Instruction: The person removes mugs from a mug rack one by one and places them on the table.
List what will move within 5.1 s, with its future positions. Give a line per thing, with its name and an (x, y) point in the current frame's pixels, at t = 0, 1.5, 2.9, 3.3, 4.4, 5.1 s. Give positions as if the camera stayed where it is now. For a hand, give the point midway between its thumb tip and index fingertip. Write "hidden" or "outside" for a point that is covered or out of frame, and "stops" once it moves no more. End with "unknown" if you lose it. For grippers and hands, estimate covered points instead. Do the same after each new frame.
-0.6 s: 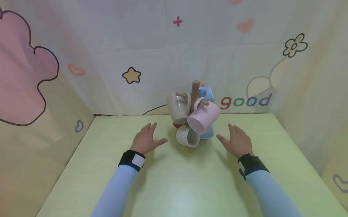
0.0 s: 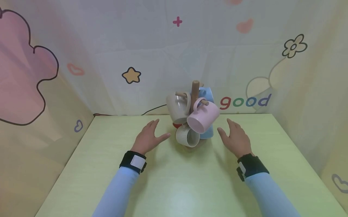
pink mug: (204, 118) (203, 117) (204, 117) (209, 114) (210, 124) (201, 134)
right hand: (223, 123) (212, 112) (210, 111) (214, 107) (217, 118) (207, 126)

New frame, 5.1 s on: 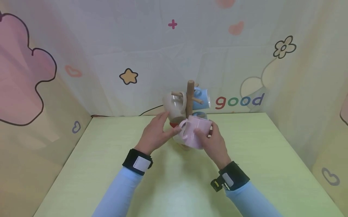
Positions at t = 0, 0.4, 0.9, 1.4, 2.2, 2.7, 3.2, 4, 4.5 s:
pink mug: (197, 133) (194, 133) (190, 134) (187, 136) (180, 142) (164, 141) (143, 136) (105, 142) (93, 149)
left hand: (178, 119) (182, 124) (181, 135) (179, 138) (172, 141) (158, 141) (140, 139) (105, 148) (93, 157)
right hand: (202, 125) (198, 126) (194, 129) (190, 132) (189, 133) (199, 142) (209, 152) (211, 151) (212, 151)

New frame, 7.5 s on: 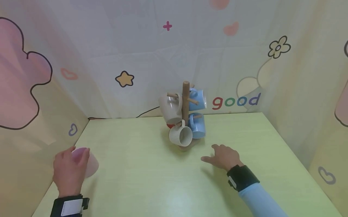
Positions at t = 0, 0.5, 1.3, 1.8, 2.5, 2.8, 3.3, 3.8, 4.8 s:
left hand: (90, 147) (126, 133) (154, 130) (160, 130) (166, 126) (168, 120) (168, 112) (169, 109) (173, 108)
right hand: (208, 151) (207, 147) (201, 140) (196, 140) (193, 139) (192, 139) (191, 137) (187, 131) (188, 129)

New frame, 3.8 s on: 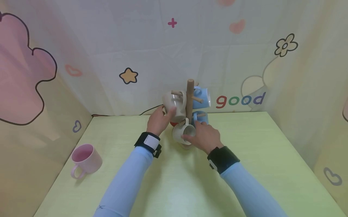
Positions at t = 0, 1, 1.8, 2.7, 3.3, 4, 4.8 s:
large beige mug: (175, 106) (174, 105) (171, 103) (158, 96) (151, 106) (161, 119) (168, 125)
left hand: (173, 108) (176, 106) (173, 105) (160, 97) (153, 106) (162, 117) (168, 123)

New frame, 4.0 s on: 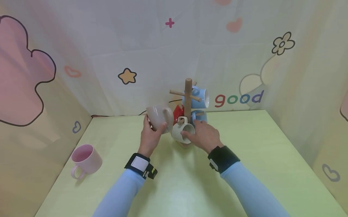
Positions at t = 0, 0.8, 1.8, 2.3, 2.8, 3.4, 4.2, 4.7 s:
large beige mug: (159, 119) (167, 124) (178, 131) (179, 132) (181, 130) (180, 133) stops
left hand: (161, 117) (167, 122) (177, 131) (179, 132) (174, 125) (175, 130) (184, 147) (183, 150)
right hand: (190, 128) (188, 122) (179, 121) (180, 123) (183, 120) (181, 124) (180, 126) (179, 126)

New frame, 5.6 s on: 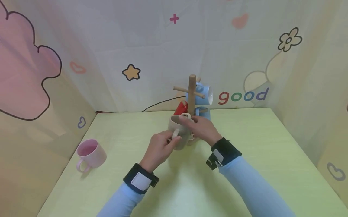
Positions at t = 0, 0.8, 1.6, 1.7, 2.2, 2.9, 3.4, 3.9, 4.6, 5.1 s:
large beige mug: (179, 131) (170, 129) (149, 132) (144, 133) (129, 140) (116, 149) (114, 149) stops
left hand: (181, 140) (166, 137) (147, 139) (144, 140) (129, 149) (117, 156) (113, 160) (111, 165) (112, 166) (110, 158)
right hand: (185, 119) (202, 120) (217, 129) (217, 130) (219, 131) (219, 137) unknown

